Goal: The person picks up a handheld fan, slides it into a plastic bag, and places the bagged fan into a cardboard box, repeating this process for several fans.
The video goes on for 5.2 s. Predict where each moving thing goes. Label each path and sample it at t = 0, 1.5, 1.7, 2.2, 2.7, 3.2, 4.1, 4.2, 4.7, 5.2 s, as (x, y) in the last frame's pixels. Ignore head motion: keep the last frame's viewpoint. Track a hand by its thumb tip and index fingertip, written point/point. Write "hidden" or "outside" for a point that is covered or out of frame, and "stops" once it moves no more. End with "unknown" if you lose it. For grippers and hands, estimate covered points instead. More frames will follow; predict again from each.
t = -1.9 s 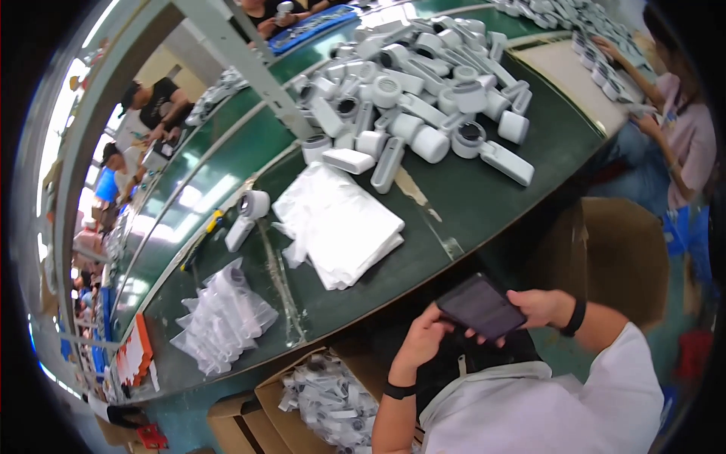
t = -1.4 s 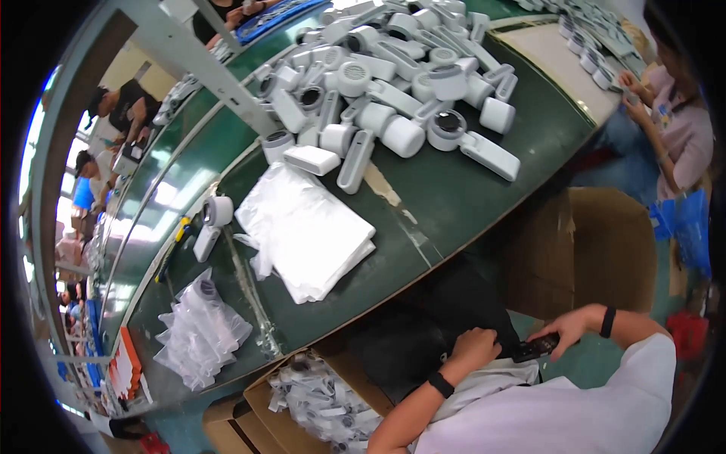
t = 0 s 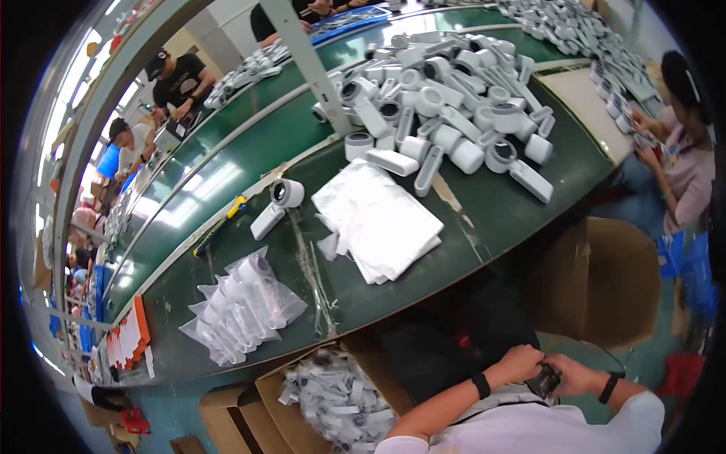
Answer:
bunch of bagged fans: (242, 306) (242, 306) (242, 306) (245, 309) (245, 308) (244, 308) (239, 301) (240, 298) (236, 303) (268, 433)
left hand: (535, 366)/(534, 364) (379, 345)/(366, 336) (306, 343)/(277, 336) (268, 315)/(232, 315) (279, 313)/(238, 314) (273, 320)/(239, 315) (268, 314)/(241, 313) (268, 313)/(241, 311) (264, 322)/(239, 320) (297, 431)/(283, 446)
right hand: (546, 397)/(545, 360) (506, 284)/(510, 274) (474, 249)/(481, 247) (461, 242)/(466, 243) (460, 244)/(466, 244) (459, 244)/(466, 245) (459, 242)/(466, 243) (460, 241)/(466, 243) (461, 241)/(468, 242) (470, 233)/(476, 236)

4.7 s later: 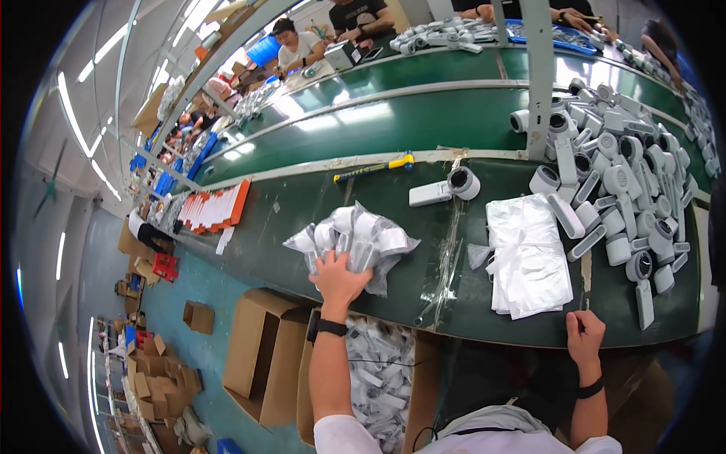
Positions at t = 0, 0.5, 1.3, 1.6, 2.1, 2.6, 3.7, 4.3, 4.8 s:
bunch of bagged fans: (353, 244) (296, 359) (337, 396) (336, 391) hidden hidden hidden hidden hidden
white handheld fan: (642, 285) (642, 285) (642, 285) (642, 285) (642, 285) (640, 287) (576, 280) (566, 248) (581, 263)
left hand: (369, 274)/(346, 258) (323, 373)/(299, 376) (347, 396)/(343, 406) (342, 393)/(338, 398) (308, 363)/(305, 360) (420, 289)/(416, 277) (536, 276)/(533, 272) (541, 289)/(537, 278) (545, 284)/(541, 278)
right hand: (571, 314)/(574, 318) (580, 312)/(581, 317) (598, 303)/(599, 308) (592, 306)/(592, 311) (563, 321)/(567, 324) (631, 312)/(650, 292) (551, 315)/(571, 290) (570, 283)/(583, 262) (562, 293)/(579, 278)

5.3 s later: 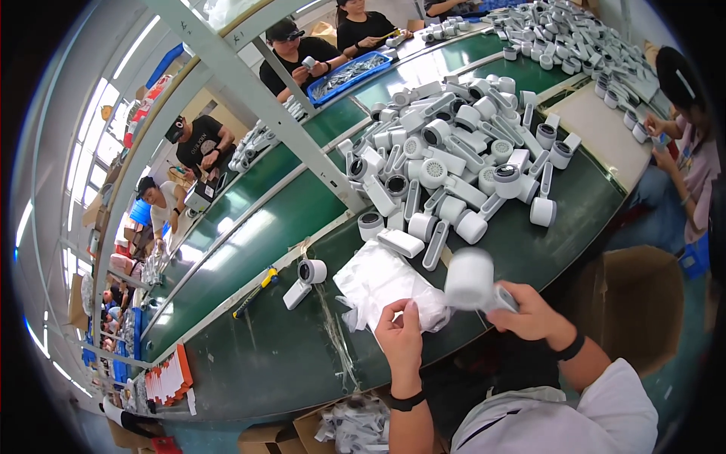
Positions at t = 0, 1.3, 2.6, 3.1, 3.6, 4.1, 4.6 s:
white handheld fan: (482, 289) (432, 304) (274, 364) stops
clear plastic bag: (399, 293) (432, 308) (274, 364) stops
white handheld fan: (305, 283) (305, 283) (305, 283) (294, 294) (468, 305) (482, 278) (449, 277)
left hand: (410, 303)/(410, 302) (420, 347)/(409, 325) (304, 314)/(277, 303) (318, 312)/(301, 304) (442, 332)/(418, 314) (417, 313)/(411, 310) (406, 308)/(403, 305)
right hand: (487, 322)/(479, 290) (442, 323)/(444, 302) (459, 316)/(459, 314) (458, 317)/(460, 315) (463, 340)/(454, 316) (475, 321)/(472, 291) (435, 322)/(444, 294)

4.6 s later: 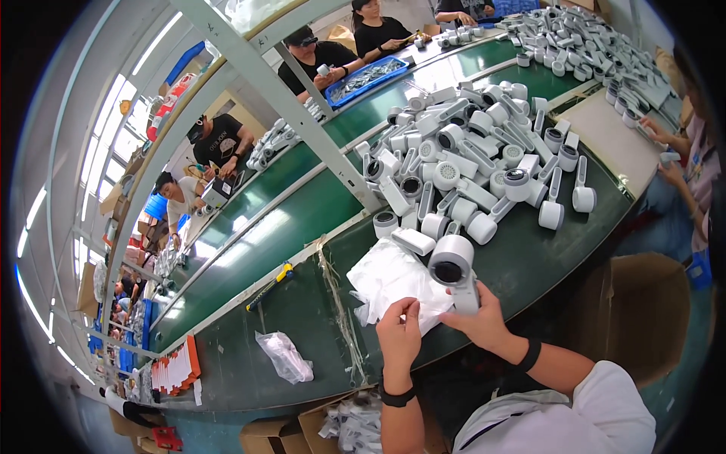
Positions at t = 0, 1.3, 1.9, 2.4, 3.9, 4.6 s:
white handheld fan: (457, 275) (449, 269) (450, 323) (444, 312) (351, 337) (302, 344)
clear plastic bag: (403, 289) (405, 295) (406, 294) (410, 298) (361, 340) (302, 347)
left hand: (415, 304)/(413, 301) (420, 312)/(415, 310) (410, 311)/(408, 308) (424, 318)/(420, 312) (375, 362)/(368, 343) (342, 352)/(320, 353)
right hand: (442, 318)/(452, 291) (452, 303)/(462, 274) (472, 333)/(456, 303) (461, 324)/(455, 289) (424, 338)/(419, 329) (490, 281)/(491, 266)

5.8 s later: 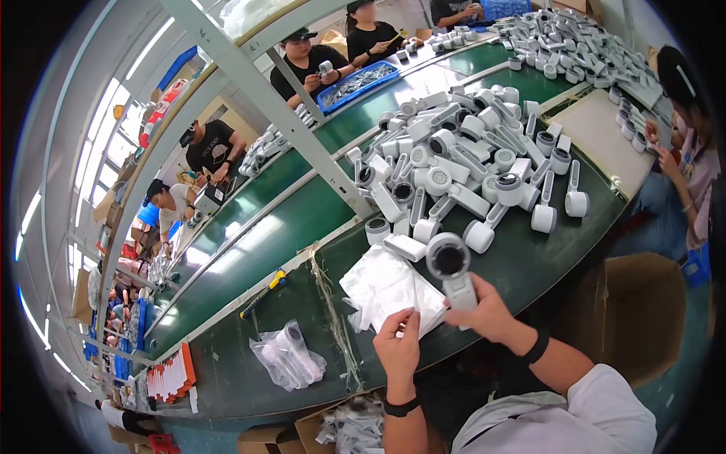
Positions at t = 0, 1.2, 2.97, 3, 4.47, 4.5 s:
white handheld fan: (454, 275) (467, 294) (397, 312) (392, 317) (297, 354) (297, 354)
clear plastic bag: (395, 293) (395, 299) (402, 317) (398, 320) (295, 358) (295, 358)
left hand: (413, 315)/(408, 308) (407, 311)/(403, 306) (423, 338)/(409, 315) (418, 339)/(405, 315) (406, 324)/(398, 314) (413, 322)/(405, 313)
right hand: (447, 313)/(448, 286) (475, 322)/(471, 288) (427, 324)/(426, 304) (428, 321)/(426, 302) (498, 229)/(488, 219) (497, 231)/(488, 221)

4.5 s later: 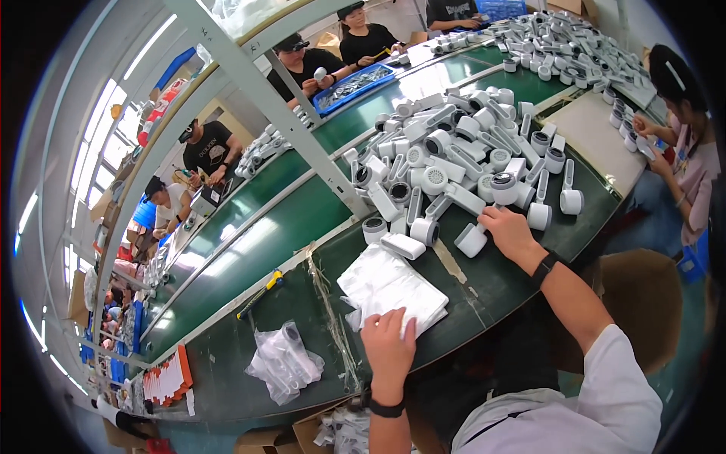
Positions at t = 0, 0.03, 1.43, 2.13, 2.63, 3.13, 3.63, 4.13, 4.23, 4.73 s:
white handheld fan: (479, 232) (476, 232) (418, 269) (444, 288) (450, 277) (464, 282) (450, 266) (461, 329) (460, 329) (445, 316)
left hand: (402, 323)/(393, 313) (408, 322)/(400, 313) (400, 310)/(396, 305) (387, 304)/(384, 300) (396, 305)/(397, 304) (421, 308)/(422, 303) (396, 307)/(400, 305) (420, 307)/(420, 304) (416, 311)/(417, 307) (420, 320)/(418, 318)
right hand: (491, 228)/(481, 219) (490, 230)/(480, 221) (413, 304)/(424, 279) (453, 318)/(451, 294) (446, 319)/(452, 294) (449, 328)/(452, 291) (445, 300)/(449, 284) (486, 341)/(468, 291) (478, 339)/(455, 297) (453, 333)/(444, 306)

